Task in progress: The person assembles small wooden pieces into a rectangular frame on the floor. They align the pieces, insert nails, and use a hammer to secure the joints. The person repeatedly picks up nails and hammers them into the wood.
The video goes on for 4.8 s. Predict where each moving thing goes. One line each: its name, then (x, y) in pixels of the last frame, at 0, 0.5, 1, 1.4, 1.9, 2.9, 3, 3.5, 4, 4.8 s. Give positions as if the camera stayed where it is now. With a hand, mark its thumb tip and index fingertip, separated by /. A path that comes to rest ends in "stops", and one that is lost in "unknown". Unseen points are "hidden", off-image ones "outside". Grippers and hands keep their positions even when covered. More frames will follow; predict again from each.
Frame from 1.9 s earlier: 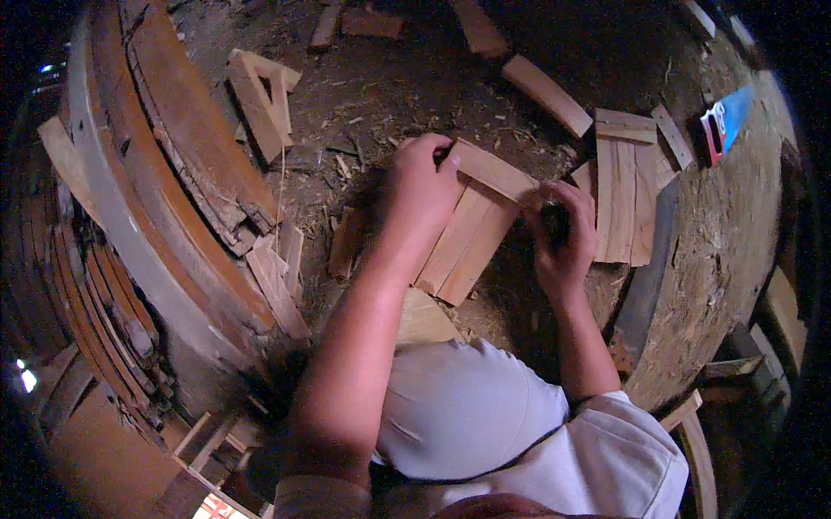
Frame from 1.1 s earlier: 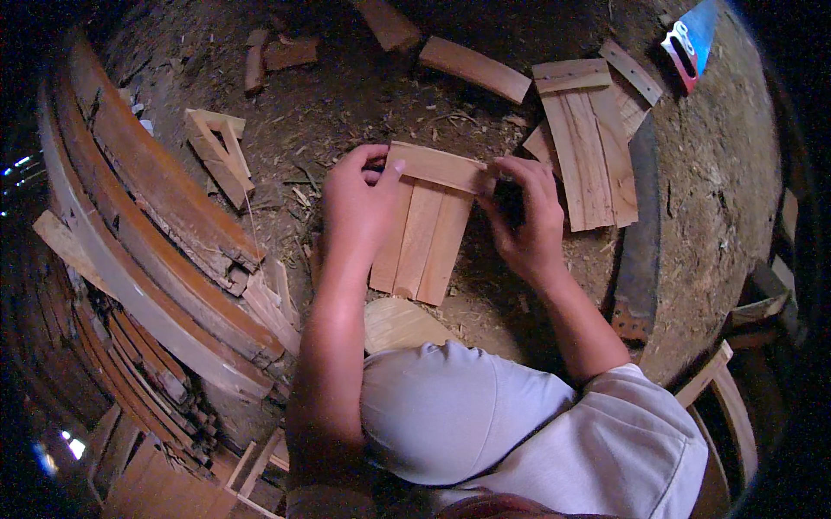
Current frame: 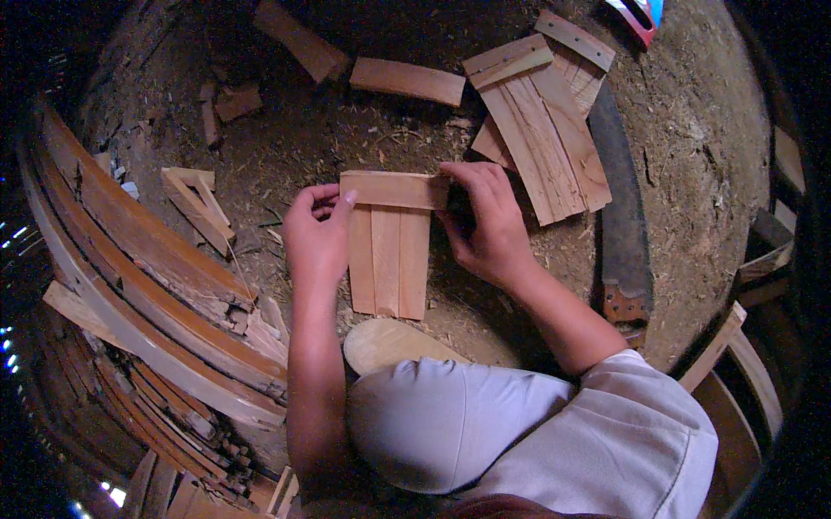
black plastic bag: hidden hidden hidden hidden hidden hidden hidden (319, 424) (331, 421) (281, 468)
left hand: (351, 193)/(338, 192) (354, 193)/(341, 192) (353, 194)/(341, 192) (353, 191)/(341, 185) (369, 177)/(356, 174) (272, 487)/(287, 481) (280, 498)/(291, 489) (333, 445)/(331, 439) (327, 429)/(323, 424) (249, 480)/(247, 475)
right hand: (455, 217)/(450, 164) (456, 216)/(449, 164) (458, 217)/(451, 163) (456, 222)/(447, 162) (459, 204)/(449, 159) (473, 145)/(459, 113) (485, 119)/(436, 117) (361, 276)/(375, 217) (430, 216)/(416, 207) (346, 401)/(363, 344)

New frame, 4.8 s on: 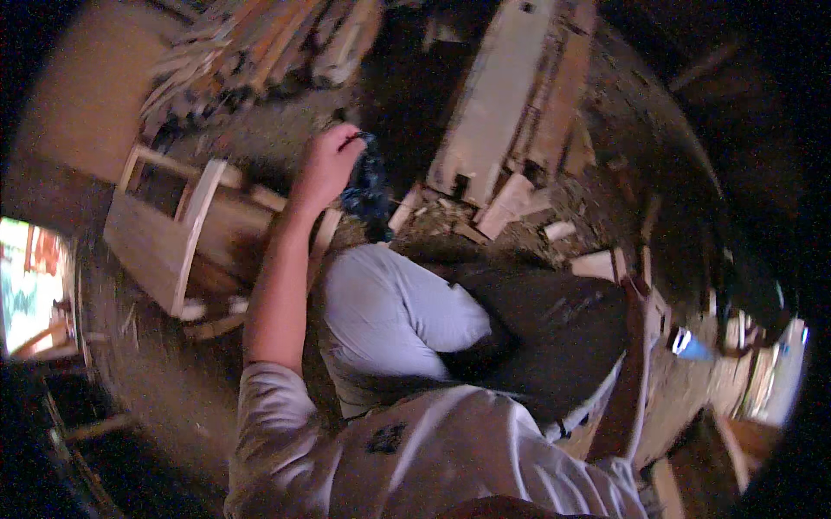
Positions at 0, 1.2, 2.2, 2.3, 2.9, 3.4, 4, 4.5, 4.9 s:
black plastic bag: (367, 188) (589, 212) stops
small metal nail: hidden hidden hidden hidden hidden (650, 298) (642, 325) (582, 220) hidden
left hand: (359, 140)/(356, 137) (580, 210)/(571, 206) (528, 259)/(528, 258) (532, 262)/(533, 259) (523, 256)/(524, 256) (537, 260)/(538, 250) (638, 321)/(638, 315) (583, 220)/(580, 220) (471, 181)/(465, 178)
right hand: (618, 277)/(625, 278) (620, 276)/(615, 279) (561, 217)/(562, 212) (565, 218)/(566, 215) (573, 208)/(571, 206) (657, 305)/(653, 300) (647, 336)/(645, 327) (589, 379)/(596, 377) (605, 367)/(609, 361)

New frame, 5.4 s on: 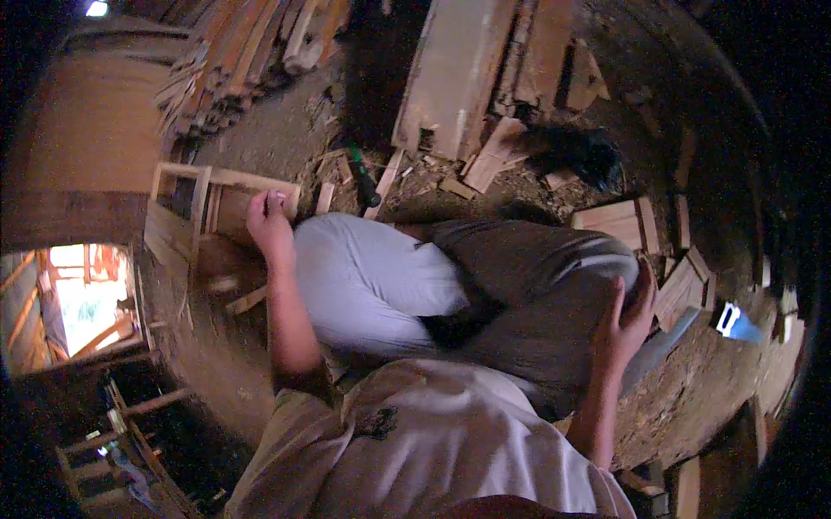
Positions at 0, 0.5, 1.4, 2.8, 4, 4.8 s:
green-handled claw hammer: (358, 166) (356, 161) (326, 135) (702, 276) hidden hidden
left hand: (273, 194)/(274, 193) (366, 173)/(360, 178) (326, 124)/(331, 122) (647, 274)/(646, 267) (621, 205)/(622, 200) (626, 202)/(624, 199)
right hand: (622, 278)/(644, 263) (633, 272)/(654, 258) (609, 256)/(635, 245) (669, 299)/(670, 294) (631, 245)/(650, 226) (633, 243)/(645, 226)

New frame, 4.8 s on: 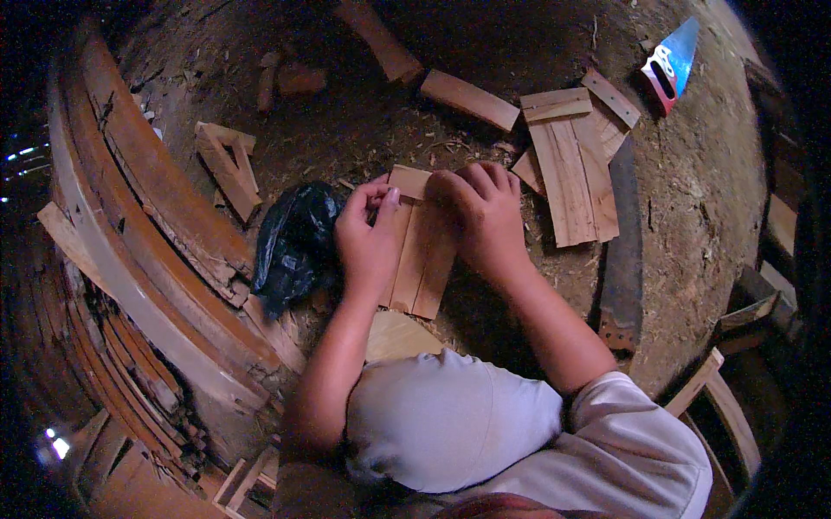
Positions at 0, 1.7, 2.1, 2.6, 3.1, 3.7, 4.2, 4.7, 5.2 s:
short wooden cross strip: (426, 186) (422, 185) (423, 184) (425, 184) (426, 184) (431, 180) (445, 190) (440, 192) (435, 195)
green-handled claw hammer: hidden hidden hidden hidden hidden hidden (557, 271) (561, 240) (470, 201)
left hand: (395, 193)/(392, 189) (396, 173)/(392, 170) (397, 171)/(393, 169) (397, 170)/(393, 168) (408, 177)/(406, 171) (423, 171)/(418, 161) (415, 172)/(411, 168) stops
right hand: (461, 207)/(445, 173) (468, 200)/(452, 165) (468, 198)/(454, 164) (466, 194)/(457, 167) (469, 198)/(455, 164) (478, 196)/(464, 156) (575, 310)/(585, 298) (570, 304)/(571, 284) (517, 268)/(510, 230)

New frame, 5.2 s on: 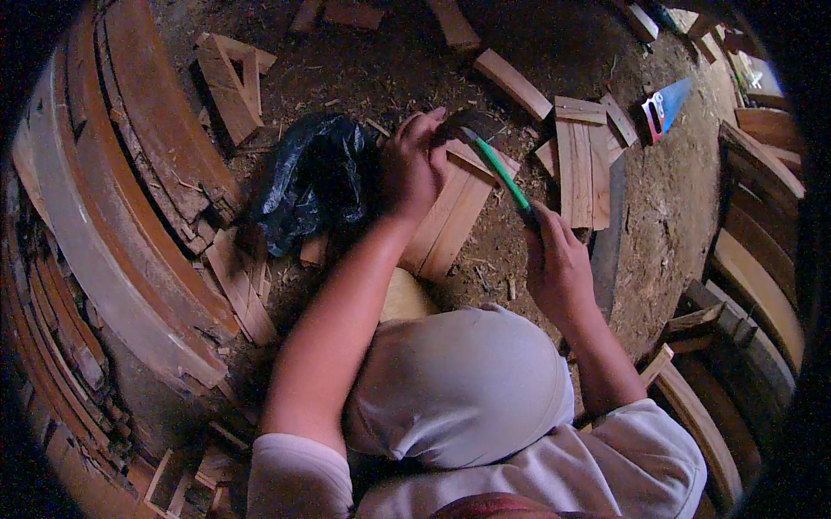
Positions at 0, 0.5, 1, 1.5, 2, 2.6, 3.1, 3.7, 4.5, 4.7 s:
short wooden cross strip: (476, 156) (477, 155) (482, 159) (479, 155) (483, 158) (480, 155) (480, 158) (475, 153) (464, 152) (460, 154)
green-handled claw hammer: (500, 171) (518, 168) (507, 168) (532, 169) (506, 171) (534, 170) (509, 171) (552, 224) hidden hidden
left hand: (443, 135)/(440, 125) (447, 134)/(443, 128) (447, 134)/(445, 122) (443, 134)/(442, 124) (447, 134)/(443, 130) (445, 135)/(444, 126) (446, 137)/(443, 131) (439, 136)/(439, 134) (427, 136)/(422, 144) (427, 137)/(419, 145)
right hand: (533, 240)/(534, 203) (541, 241)/(543, 208) (541, 240)/(540, 205) (545, 242)/(549, 208) (540, 243)/(542, 207) (546, 237)/(551, 208) (540, 246)/(543, 210) (556, 274)/(562, 253) (477, 179)/(497, 147) (475, 184)/(492, 151)

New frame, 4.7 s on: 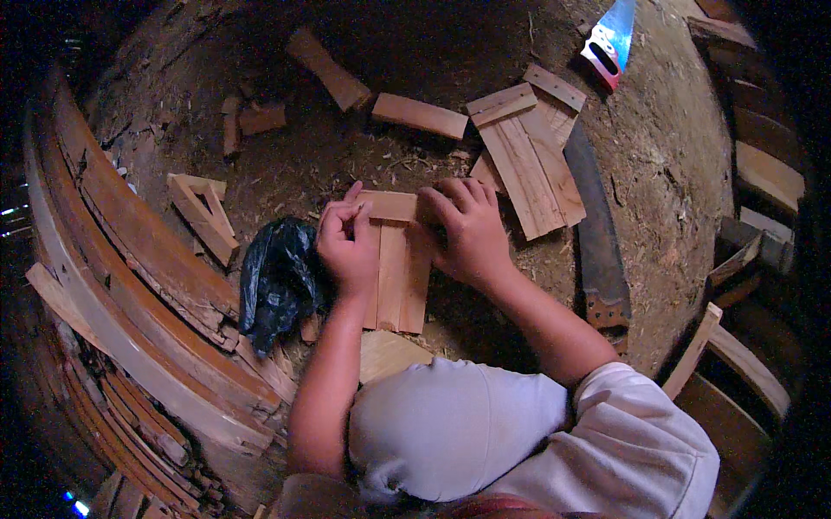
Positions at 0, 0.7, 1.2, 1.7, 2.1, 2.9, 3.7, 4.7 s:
short wooden cross strip: (400, 206) (402, 206) (400, 206) (398, 205) (397, 205) (399, 205) (402, 204) (381, 202)
left hand: (366, 203)/(361, 214) (366, 203)/(361, 214) (364, 203)/(361, 212) (365, 203)/(361, 213) (363, 203)/(359, 211) (369, 203)/(365, 207) (371, 200)/(367, 205) (465, 257)/(415, 186)

